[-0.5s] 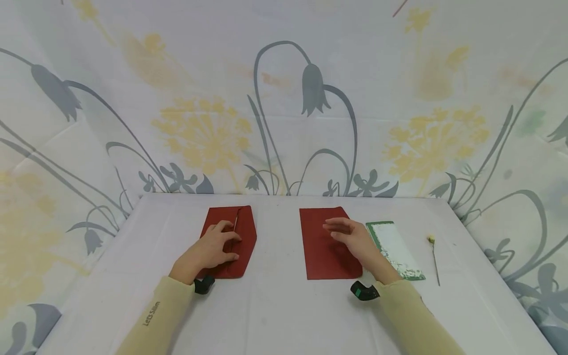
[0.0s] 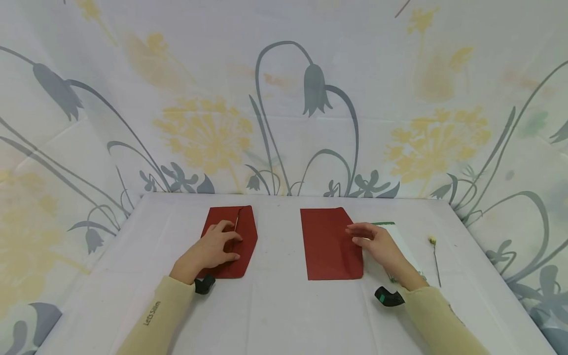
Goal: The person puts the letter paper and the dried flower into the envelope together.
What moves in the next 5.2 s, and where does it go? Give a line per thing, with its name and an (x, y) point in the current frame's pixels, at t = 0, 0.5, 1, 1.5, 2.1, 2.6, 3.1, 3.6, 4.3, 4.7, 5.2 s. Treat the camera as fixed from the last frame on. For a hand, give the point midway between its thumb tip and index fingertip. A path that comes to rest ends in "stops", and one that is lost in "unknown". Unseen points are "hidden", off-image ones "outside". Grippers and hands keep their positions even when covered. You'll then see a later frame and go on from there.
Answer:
left hand: (243, 248) (243, 248) (242, 248) (242, 246) (248, 239) (266, 238) (297, 241) (318, 242) (323, 254) (327, 255) (328, 256)
right hand: (351, 233) (353, 245) (349, 253) (345, 257) (341, 259) stops

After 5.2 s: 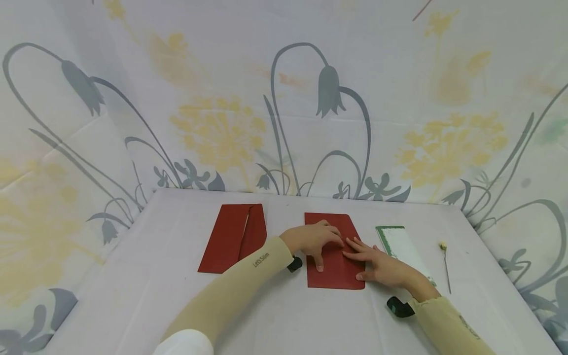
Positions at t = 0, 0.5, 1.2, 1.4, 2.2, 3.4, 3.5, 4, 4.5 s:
right hand: (350, 264) (350, 263) (350, 263) (350, 263) (350, 263) (356, 253) (358, 252) (373, 249) (404, 244)

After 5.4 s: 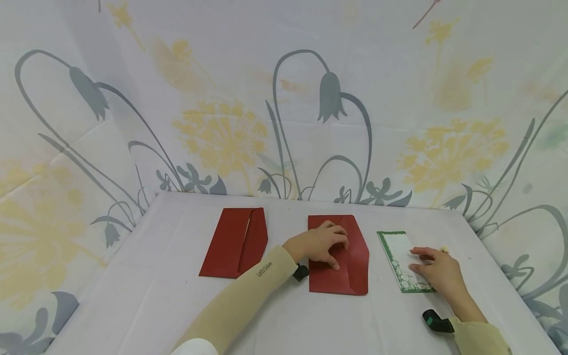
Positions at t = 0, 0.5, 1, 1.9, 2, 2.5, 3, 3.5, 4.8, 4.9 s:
green-bordered letter paper: (406, 261) (407, 260) (407, 259) (406, 261) (406, 260) (403, 260) (404, 253) (401, 243) (366, 254) (365, 255)
right hand: (411, 258) (410, 258) (411, 258) (422, 254) (422, 254) (420, 256) (422, 250) (420, 241) (381, 250) (380, 251)

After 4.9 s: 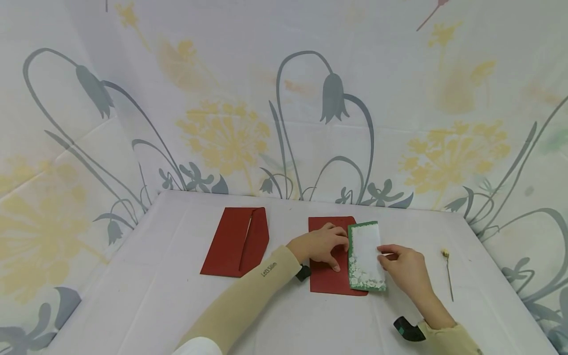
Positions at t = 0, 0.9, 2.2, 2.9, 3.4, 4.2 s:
green-bordered letter paper: (367, 255) (364, 252) (355, 255) (353, 258) (351, 258) (349, 260)
right hand: (381, 252) (379, 249) (362, 251) (357, 254) (352, 253) (353, 251)

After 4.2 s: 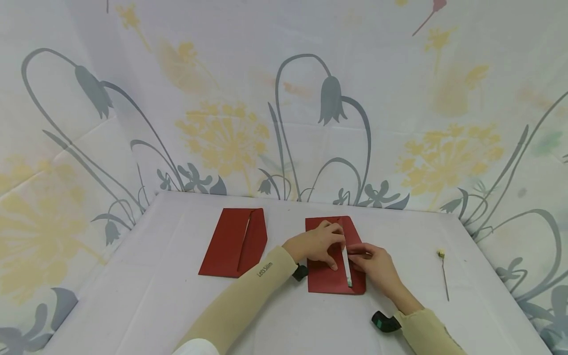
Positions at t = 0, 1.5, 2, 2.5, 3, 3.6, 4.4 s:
right hand: (351, 251) (349, 255) (357, 255) (378, 256) (407, 256) (446, 259) (447, 267)

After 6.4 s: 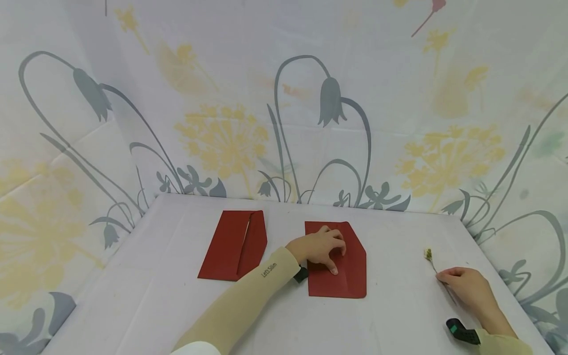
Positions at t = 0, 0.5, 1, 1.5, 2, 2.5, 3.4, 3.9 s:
yellow dried flower: (438, 274) (432, 274) (436, 271) (438, 270) (435, 266) (424, 264) (390, 260) (376, 258)
right hand: (440, 276) (434, 274) (439, 271) (438, 268) (438, 265) (424, 260) (388, 256) (374, 254)

